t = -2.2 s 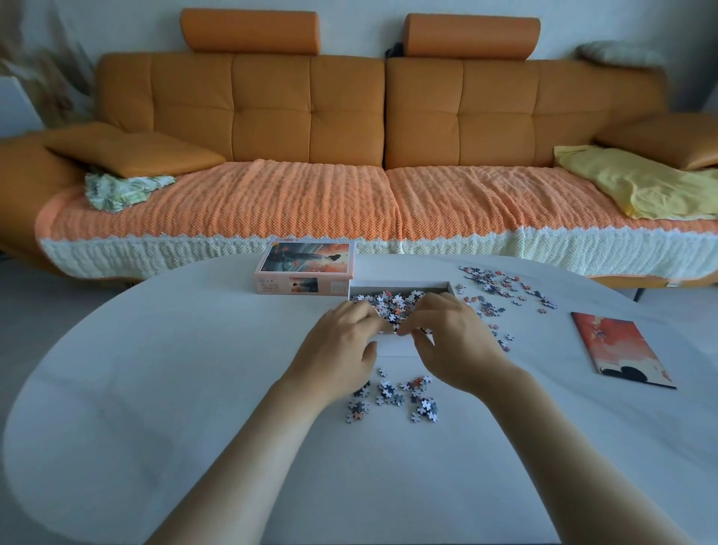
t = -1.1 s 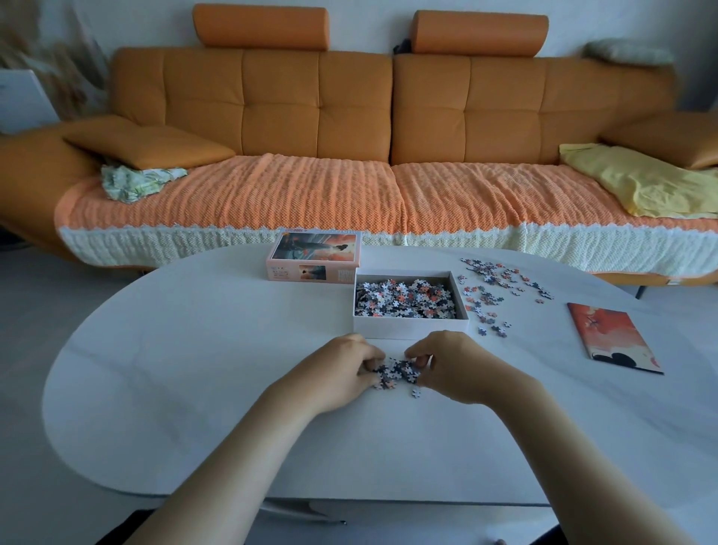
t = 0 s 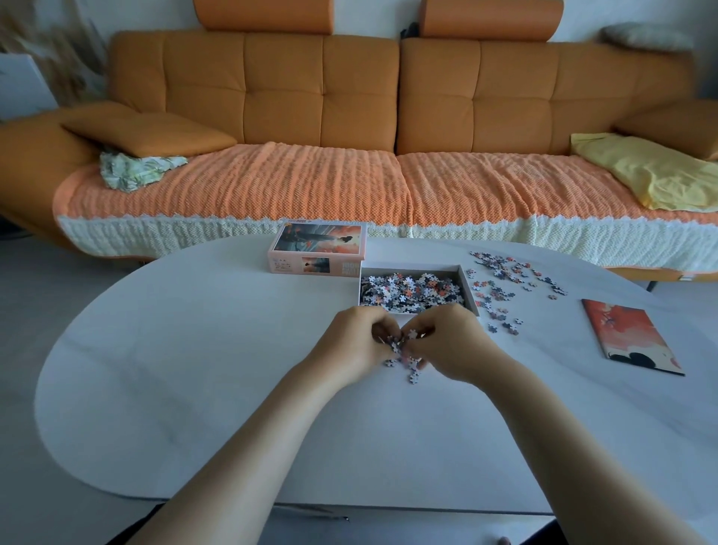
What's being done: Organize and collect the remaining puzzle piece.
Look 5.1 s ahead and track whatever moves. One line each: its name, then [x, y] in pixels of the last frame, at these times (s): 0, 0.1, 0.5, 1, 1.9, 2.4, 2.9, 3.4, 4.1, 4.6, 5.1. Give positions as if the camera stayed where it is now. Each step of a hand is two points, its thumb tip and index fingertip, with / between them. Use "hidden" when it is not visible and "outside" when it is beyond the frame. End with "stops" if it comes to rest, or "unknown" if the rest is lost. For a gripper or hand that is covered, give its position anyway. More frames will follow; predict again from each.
small bunch of puzzle pieces: [402, 346] [402, 327] [400, 360] [400, 360] [405, 367] [402, 362] [401, 357] [397, 366] stops
left hand: [393, 353]/[399, 340] [394, 333]/[400, 324] [383, 290]/[392, 276] [388, 315]/[395, 302] [402, 377]/[404, 350] [401, 369]/[403, 358] [396, 364]/[399, 354] [392, 294]/[399, 293] [373, 342]/[382, 342] [373, 353]/[380, 340] [386, 367]/[389, 361]
right hand: [408, 348]/[402, 347] [412, 329]/[406, 330] [423, 288]/[414, 275] [428, 306]/[408, 304] [425, 370]/[425, 371] [405, 367]/[404, 361] [405, 361]/[402, 355] [418, 293]/[419, 303] [418, 354]/[411, 356] [413, 364]/[402, 356] [423, 358]/[417, 363]

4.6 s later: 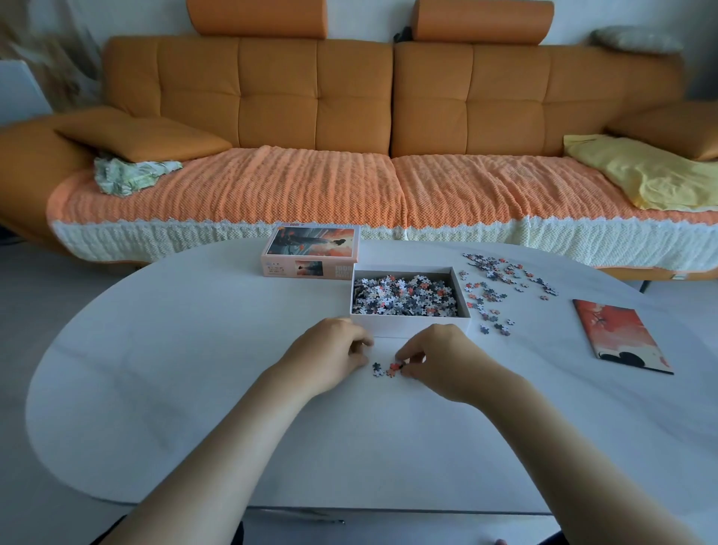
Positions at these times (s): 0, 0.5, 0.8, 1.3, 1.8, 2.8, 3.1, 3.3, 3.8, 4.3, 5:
small bunch of puzzle pieces: [389, 367] [387, 369] [387, 368] [385, 370] [388, 372] [431, 297] hidden hidden hidden hidden hidden
large bunch of puzzle pieces: [500, 282] [500, 282] [500, 282] [500, 282] [500, 282] [500, 282] [500, 282] [500, 282] [500, 282] [478, 276] [474, 312]
left hand: [366, 356]/[372, 343] [378, 370]/[381, 363] [376, 371]/[378, 369] [378, 372]/[388, 369] [376, 364]/[379, 362] [392, 316]/[396, 309] [385, 316]/[387, 299] [408, 309]/[413, 289] [525, 265]/[524, 239] [468, 251]/[487, 252] [469, 266]/[462, 273]
right hand: [404, 366]/[394, 358] [415, 360]/[408, 365] [399, 361]/[390, 356] [406, 308]/[404, 308] [399, 350]/[394, 346] [413, 297]/[410, 297] [401, 308]/[397, 306] [445, 296]/[435, 285] [532, 289]/[535, 265] [496, 271]/[496, 247] [469, 281]/[448, 269]

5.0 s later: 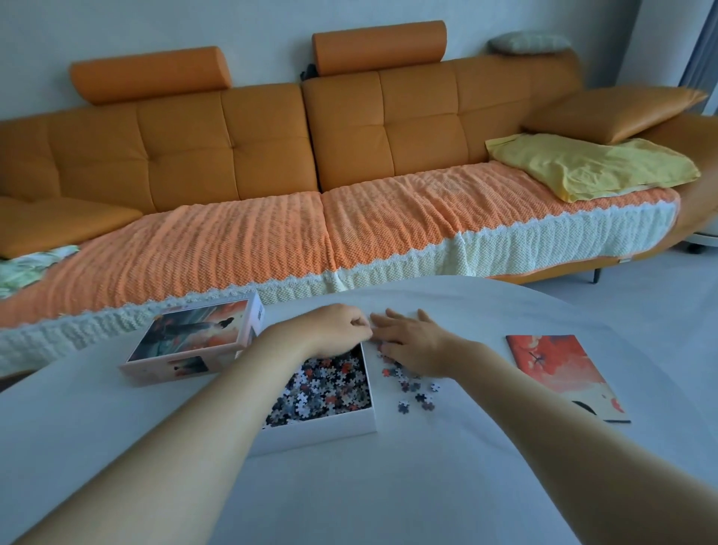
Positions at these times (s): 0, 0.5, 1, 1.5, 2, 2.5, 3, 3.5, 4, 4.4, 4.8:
large bunch of puzzle pieces: [402, 371] [408, 413] [420, 408] [401, 449] [386, 446] [346, 525] [293, 536] outside [311, 534] [292, 524] [276, 509]
left hand: [374, 327]/[372, 332] [382, 374]/[366, 321] [408, 405]/[394, 390] [363, 439]/[390, 410] [332, 436]/[351, 389] outside/[364, 460] [249, 536]/[262, 455] outside/[314, 458] outside/[327, 476] [298, 544]/[299, 458] [273, 542]/[278, 467]
right hand: [382, 341]/[359, 328] [426, 394]/[388, 383] [437, 382]/[418, 365] [423, 431]/[399, 394] [385, 446]/[374, 401] [345, 531]/[337, 500] [294, 485]/[257, 485] [332, 454]/[300, 430] [369, 501]/[345, 505] [339, 489]/[316, 480] [273, 539]/[276, 480]

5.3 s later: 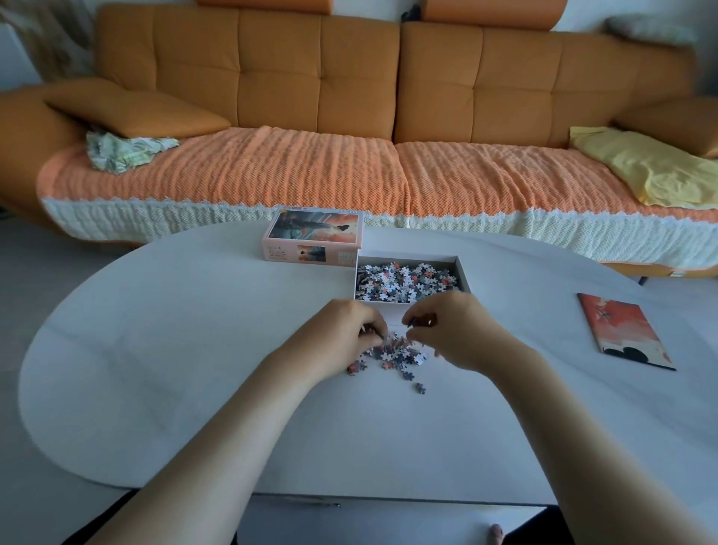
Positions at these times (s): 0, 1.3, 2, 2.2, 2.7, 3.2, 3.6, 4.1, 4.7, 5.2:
large bunch of puzzle pieces: [393, 347] [383, 356] [387, 352] [386, 348] [393, 342] [414, 281] [392, 357] stops
left hand: [380, 335]/[387, 332] [354, 345]/[359, 314] [375, 369]/[372, 322] [380, 358]/[386, 345] [378, 340]/[386, 334] [401, 283]/[414, 265] [391, 291]/[404, 289] [351, 343]/[367, 331] [374, 347]/[376, 336] [386, 358]/[391, 334]
right hand: [408, 331]/[404, 325] [400, 330]/[386, 321] [389, 368]/[401, 336] [385, 362]/[383, 346] [396, 343]/[390, 342] [427, 278]/[419, 284] [440, 290]/[416, 295] [413, 340]/[396, 322] [398, 351]/[399, 332] [393, 370]/[409, 359]

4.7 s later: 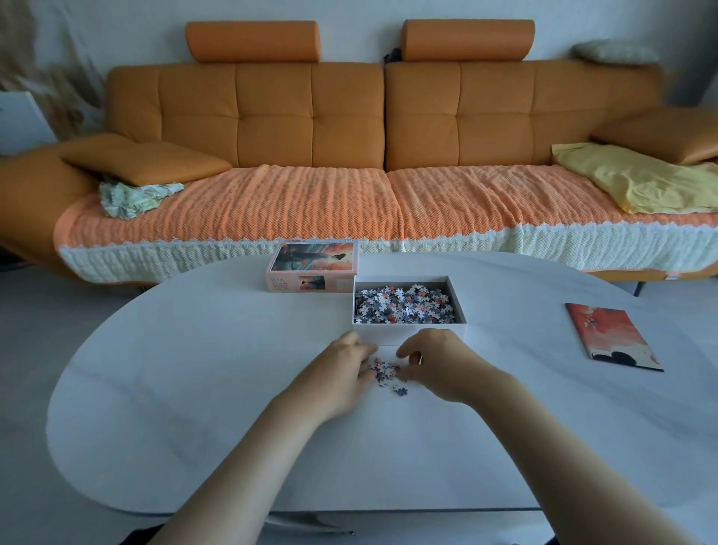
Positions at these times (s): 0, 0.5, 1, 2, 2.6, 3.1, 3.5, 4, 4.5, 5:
large bunch of puzzle pieces: [387, 374] [390, 371] [389, 372] [411, 307] [390, 379] [388, 380] [387, 380] [387, 378] hidden hidden
left hand: [373, 367]/[375, 356] [385, 377]/[389, 353] [391, 375]/[395, 367] [403, 308]/[410, 298] [382, 323]/[391, 323] [383, 383]/[386, 372] [378, 381]/[379, 377] [369, 373]/[375, 371] [362, 325]/[372, 322] [391, 311]/[388, 302]
right hand: [396, 369]/[396, 351] [392, 387]/[407, 376] [388, 387]/[394, 370] [416, 307]/[410, 299] [418, 325]/[402, 321] [393, 387]/[392, 376] [411, 377]/[409, 375] [406, 376]/[403, 375] [392, 362]/[389, 364] [396, 306]/[390, 319]

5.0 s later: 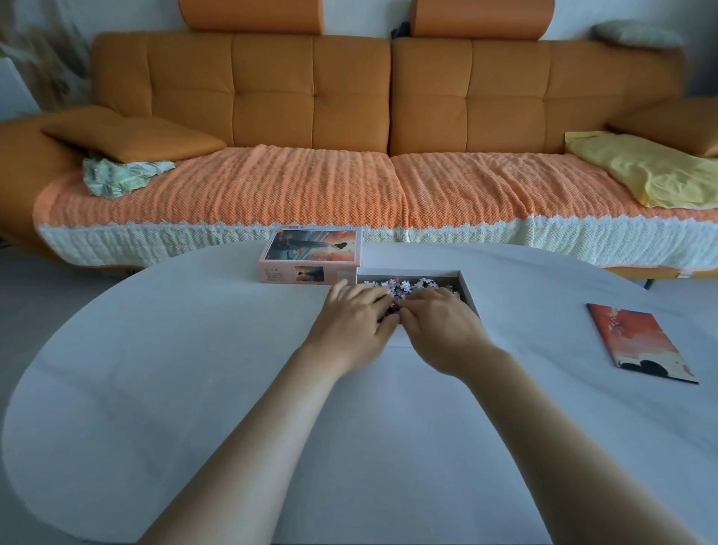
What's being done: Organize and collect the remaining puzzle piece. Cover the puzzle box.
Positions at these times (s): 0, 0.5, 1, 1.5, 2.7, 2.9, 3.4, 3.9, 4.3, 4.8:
pink illustrated puzzle box lid: [311, 254] [311, 254] [311, 254] [311, 254] [311, 254] [311, 254] [311, 254] [310, 253] [347, 224] [415, 283]
folded red picture sheet: [639, 343] [639, 343] [639, 343] [595, 350] [442, 300] [422, 297] [371, 297] [371, 297] [371, 297] hidden
left hand: [398, 310]/[394, 299] [398, 312]/[393, 297] [514, 323]/[512, 299] [585, 357]/[585, 317] [395, 316]/[424, 301] [395, 324]/[401, 305] [320, 273]/[326, 247] [280, 272]/[260, 240] [309, 260]/[298, 226] [378, 328]/[371, 287]
right hand: [405, 304]/[396, 318] [415, 306]/[407, 320] [544, 325]/[543, 300] [589, 366]/[567, 352] [458, 313]/[417, 292] [439, 323]/[415, 318] [375, 280]/[370, 258] [341, 265]/[339, 254] [394, 251]/[393, 207] [473, 315]/[463, 277]

